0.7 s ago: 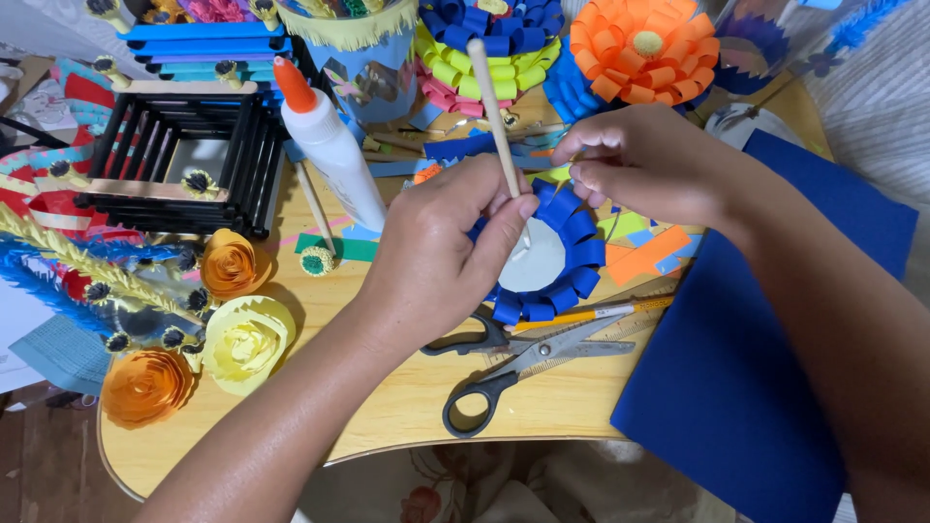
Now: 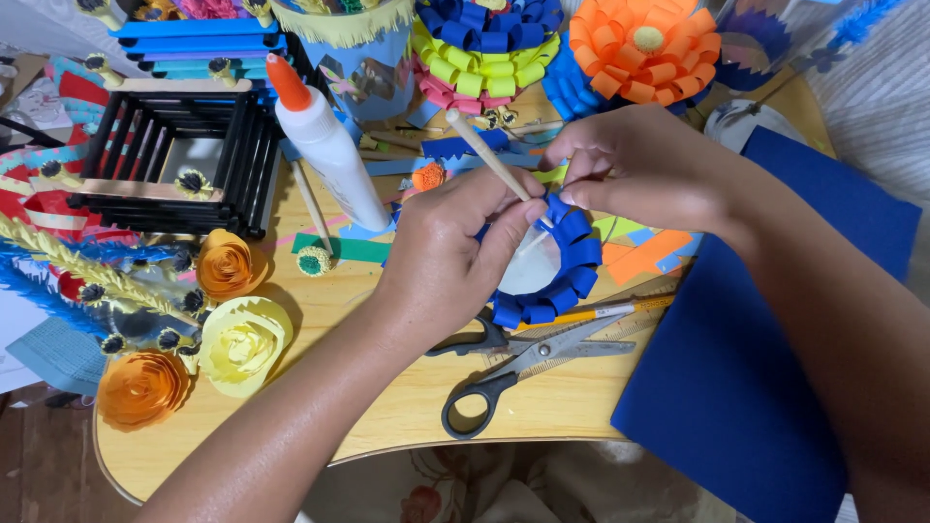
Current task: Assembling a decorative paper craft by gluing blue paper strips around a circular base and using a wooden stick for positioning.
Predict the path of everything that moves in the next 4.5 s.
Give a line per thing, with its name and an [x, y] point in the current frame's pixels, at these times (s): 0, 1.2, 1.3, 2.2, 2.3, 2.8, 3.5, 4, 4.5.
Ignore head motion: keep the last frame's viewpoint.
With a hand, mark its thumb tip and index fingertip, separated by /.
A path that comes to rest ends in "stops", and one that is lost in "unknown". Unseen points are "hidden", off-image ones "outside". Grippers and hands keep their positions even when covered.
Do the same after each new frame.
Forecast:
wooden stick: [498, 170] [501, 165] [502, 164] [466, 73] [474, 101] [436, 191] stops
blue looped paper ring on round base: [541, 259] [536, 260] [537, 260] [522, 257] [519, 257] [519, 256] [543, 249] stops
left hand: [539, 205]/[540, 194] [535, 211]/[540, 204] [537, 209]/[538, 205] [456, 185]/[458, 108] [430, 216]/[440, 145] [372, 259]/[409, 239] [432, 283]/[439, 292] [407, 292]/[440, 292] [420, 276]/[430, 276]
right hand: [578, 195]/[550, 169] [568, 196]/[549, 162] [568, 194]/[549, 165] [541, 184]/[520, 176] [538, 203]/[511, 175] [531, 233]/[565, 273] [593, 179]/[541, 197] [573, 183]/[536, 191] [559, 208]/[505, 203]

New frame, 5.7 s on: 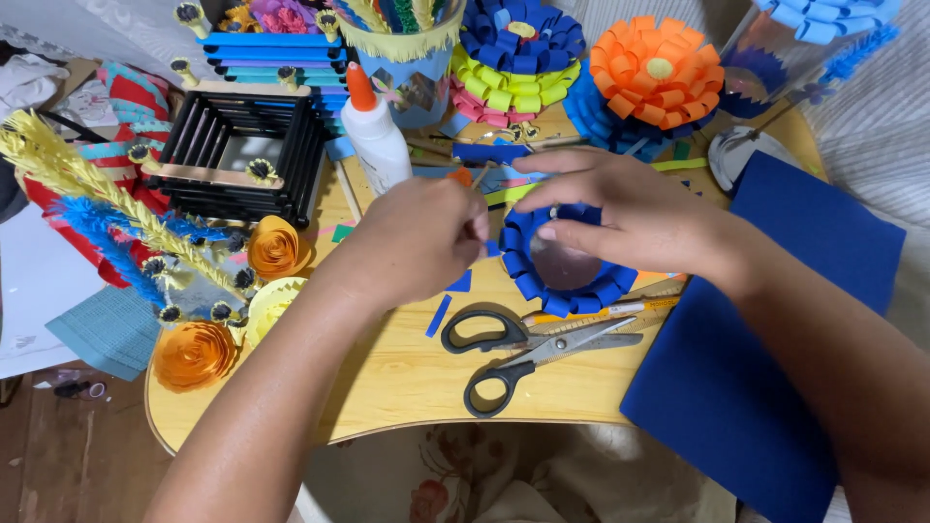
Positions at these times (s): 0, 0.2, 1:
left hand: [469, 243]/[482, 253] [478, 225]/[474, 239] [468, 235]/[501, 223]
right hand: [548, 232]/[519, 214] [528, 223]/[511, 206] [530, 213]/[526, 203]

